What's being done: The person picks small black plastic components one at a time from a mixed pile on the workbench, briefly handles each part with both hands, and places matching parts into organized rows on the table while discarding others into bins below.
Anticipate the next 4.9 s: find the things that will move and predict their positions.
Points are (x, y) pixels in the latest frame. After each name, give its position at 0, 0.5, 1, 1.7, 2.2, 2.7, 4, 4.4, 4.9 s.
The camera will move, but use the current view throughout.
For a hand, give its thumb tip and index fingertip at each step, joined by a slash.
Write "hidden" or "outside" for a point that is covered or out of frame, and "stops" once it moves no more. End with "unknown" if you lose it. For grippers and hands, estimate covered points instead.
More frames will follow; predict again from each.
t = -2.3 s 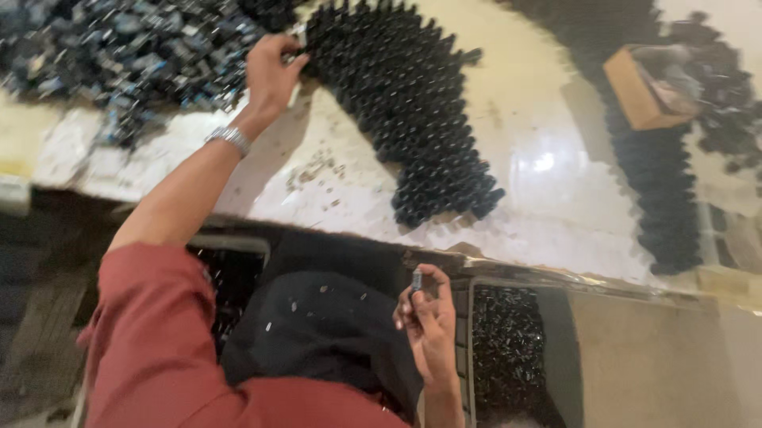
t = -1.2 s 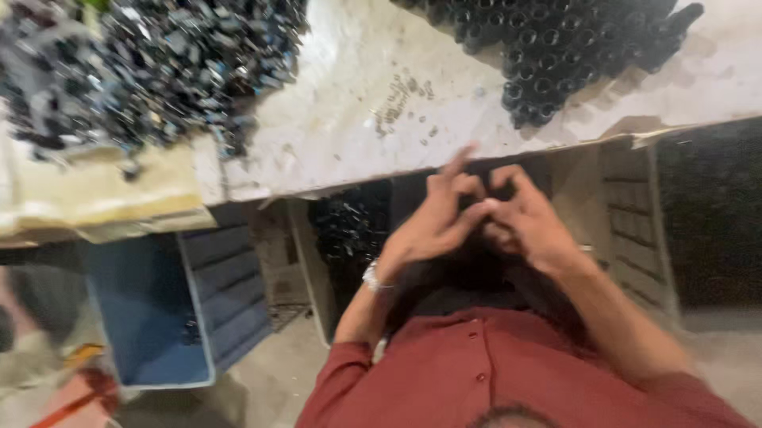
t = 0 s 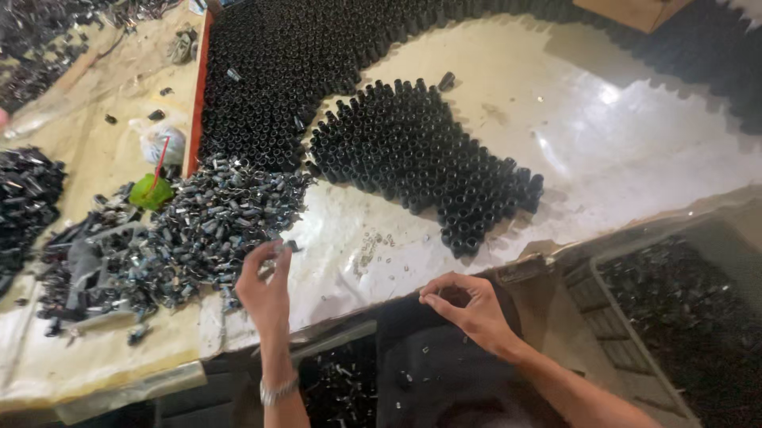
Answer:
lock cylinder with keys: (283, 248) (424, 313) (414, 309) (428, 310) (427, 326) (475, 302) hidden hidden hidden
left hand: (285, 255)/(280, 246) (413, 312)/(424, 305) (405, 310)/(416, 302) (421, 313)/(429, 306) (419, 330)/(418, 332) (329, 168)/(316, 160) (337, 395)/(343, 376) (273, 270)/(276, 253) (356, 302)/(346, 290)
right hand: (428, 299)/(424, 294) (442, 304)/(438, 298) (441, 296)/(435, 293) (438, 306)/(437, 300) (435, 323)/(430, 317) (473, 295)/(468, 294) (419, 312)/(413, 296) (428, 317)/(413, 305) (427, 303)/(426, 298)

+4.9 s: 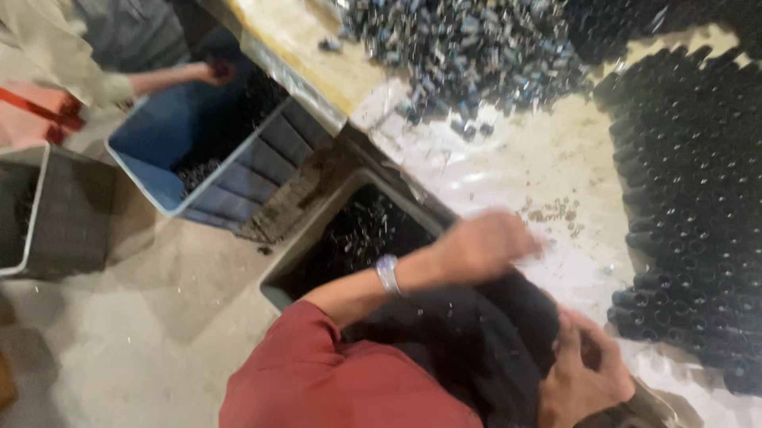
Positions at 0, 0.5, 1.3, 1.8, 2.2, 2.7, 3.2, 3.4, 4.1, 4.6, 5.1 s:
lock cylinder with keys: hidden hidden (587, 352) (599, 355) (549, 334) (453, 298) hidden hidden hidden hidden hidden
black tubular housing: hidden hidden hidden (616, 134) (538, 312) (439, 277) hidden hidden hidden hidden hidden
lock cylinder with keys: hidden hidden (487, 143) (487, 143) (487, 143) (487, 143) (459, 119) (478, 150) (535, 307) (536, 338) (609, 360)
left hand: (522, 248)/(533, 234) (534, 314)/(551, 305) (600, 163)/(604, 153) (632, 152)/(630, 134) (528, 315)/(533, 303) (442, 276)/(465, 268) (456, 132)/(466, 122) (472, 166)/(475, 150) (521, 305)/(518, 316) (517, 305)/(518, 307) (602, 213)/(610, 192)
right hand: (563, 320)/(568, 317) (565, 318)/(572, 320) (590, 354)/(592, 348) (596, 367)/(607, 349) (554, 350)/(559, 344) (501, 320)/(507, 312) (545, 312)/(555, 306) (541, 315)/(546, 307) (542, 311)/(547, 313) (527, 341)/(527, 329) (591, 365)/(596, 346)

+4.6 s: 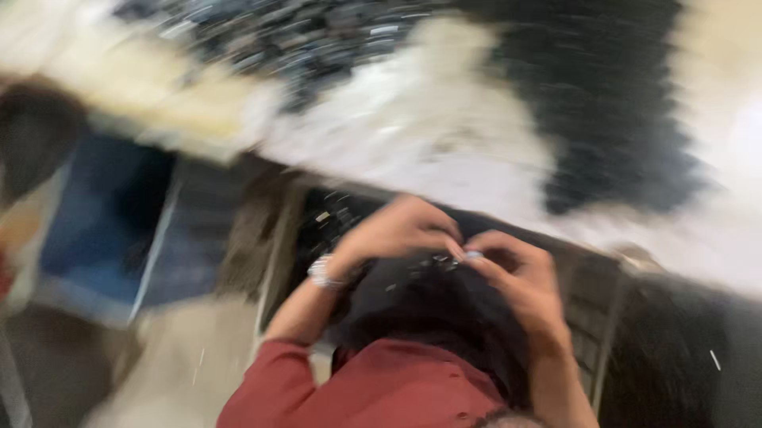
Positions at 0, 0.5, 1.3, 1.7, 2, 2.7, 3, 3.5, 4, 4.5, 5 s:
lock cylinder with keys: (470, 256) (536, 243) (395, 268) hidden hidden hidden hidden hidden hidden hidden hidden
lock cylinder with keys: hidden hidden hidden hidden hidden (403, 61) (433, 140) (470, 196) (495, 218) (492, 228) (539, 243)
left hand: (450, 235)/(454, 235) (490, 115)/(488, 93) (388, 258)/(409, 232) (391, 86)/(391, 74) unknown
right hand: (476, 260)/(473, 250) (533, 253)/(532, 235) (449, 257)/(449, 240) (462, 223)/(460, 185) (463, 219)/(468, 180) (478, 232)/(475, 209) (507, 220)/(508, 212) (509, 221)/(517, 203) (515, 227)/(525, 211) (499, 235)/(503, 220) (547, 238)/(544, 228)

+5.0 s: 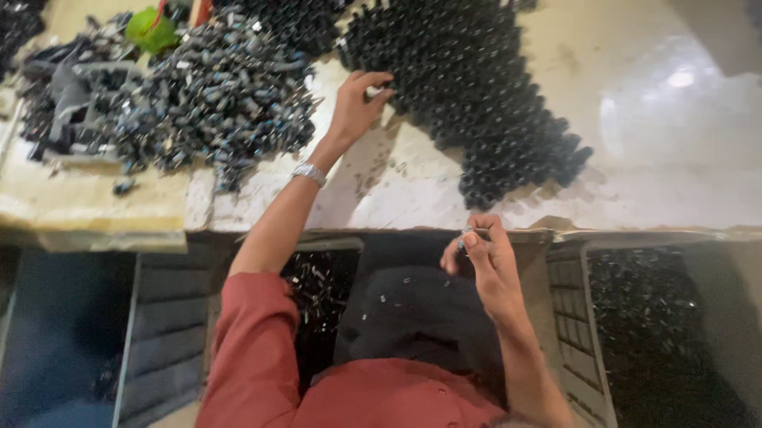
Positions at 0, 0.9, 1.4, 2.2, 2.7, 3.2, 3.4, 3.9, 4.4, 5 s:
lock cylinder with keys: (464, 241) (418, 282) hidden hidden hidden hidden hidden hidden hidden hidden
black tubular housing: (391, 90) (401, 256) hidden hidden hidden hidden hidden hidden hidden hidden
lock cylinder with keys: hidden hidden hidden hidden hidden hidden hidden (327, 153) (421, 237) (434, 234)
left hand: (390, 91)/(386, 68) (393, 270)/(393, 229) (342, 193)/(350, 187) (278, 180)/(280, 167) (313, 181)/(308, 158) (328, 181)/(322, 169) (310, 168)/(304, 155) (335, 160)/(326, 159) (415, 242)/(423, 252) (435, 245)/(432, 243)
right hand: (468, 235)/(465, 227) (406, 264)/(410, 256) (393, 202)/(401, 173) (405, 246)/(398, 236) (423, 249)/(419, 236) (435, 244)/(433, 239) (443, 242)/(441, 239) (445, 247)/(447, 241) (430, 240)/(433, 237) (447, 241)/(450, 232)

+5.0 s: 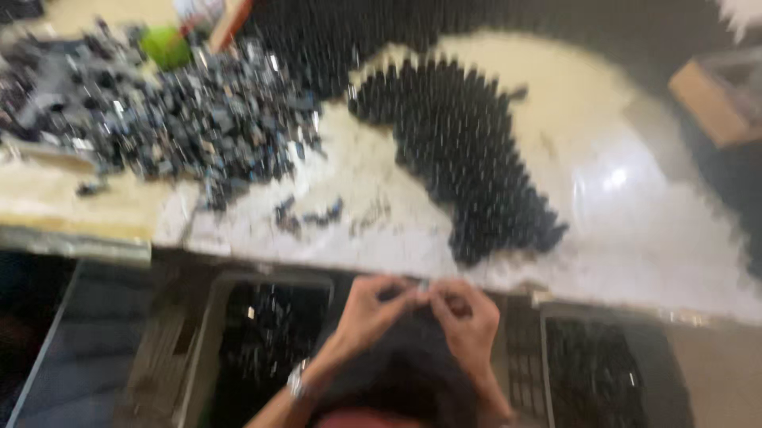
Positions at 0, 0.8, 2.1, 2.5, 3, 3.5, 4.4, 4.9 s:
lock cylinder with keys: (421, 288) (438, 283) (422, 289) (417, 296) (465, 309) (451, 285) (405, 345) hidden
black tubular housing: hidden (400, 160) (400, 160) (400, 160) (400, 160) (412, 245) (386, 325) hidden
left hand: (422, 298)/(418, 296) (427, 288)/(431, 288) (414, 291)/(420, 302) (417, 306)/(413, 291) (388, 175)/(382, 158) (418, 248)/(414, 233) (387, 337)/(390, 293) (320, 241)/(312, 227)
right hand: (432, 296)/(436, 287) (450, 283)/(457, 276) (431, 293)/(433, 287) (426, 300)/(427, 289) (469, 301)/(461, 299) (459, 293)/(455, 287) (394, 327)/(406, 323) (390, 298)/(396, 266)

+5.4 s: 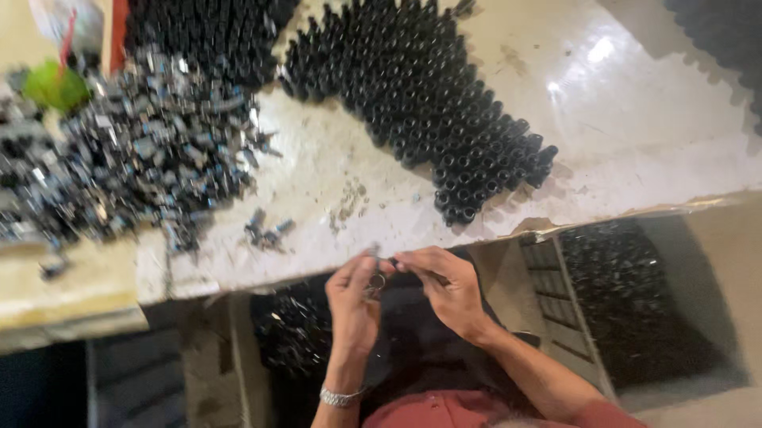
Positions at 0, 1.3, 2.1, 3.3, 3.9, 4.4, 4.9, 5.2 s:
lock cylinder with keys: (375, 262) (455, 257) (449, 247) (326, 335) hidden hidden hidden hidden
black tubular housing: hidden hidden (376, 202) (308, 341) hidden hidden hidden hidden
lock cylinder with keys: (277, 232) (277, 232) (277, 232) (277, 232) (257, 229) (367, 260) (381, 265) (390, 272)
left hand: (363, 259)/(373, 254) (371, 156)/(361, 143) (397, 200)/(377, 194) (305, 323)/(309, 307) (273, 250)/(265, 240) (364, 266)/(366, 252) (379, 263)/(385, 257) (384, 276)/(392, 268)
right hand: (415, 265)/(407, 255) (458, 258)/(452, 251) (449, 256)/(445, 231) (371, 305)/(368, 284) (356, 259)/(349, 218) (394, 242)/(390, 237) (412, 252)/(415, 249) (420, 262)/(422, 256)

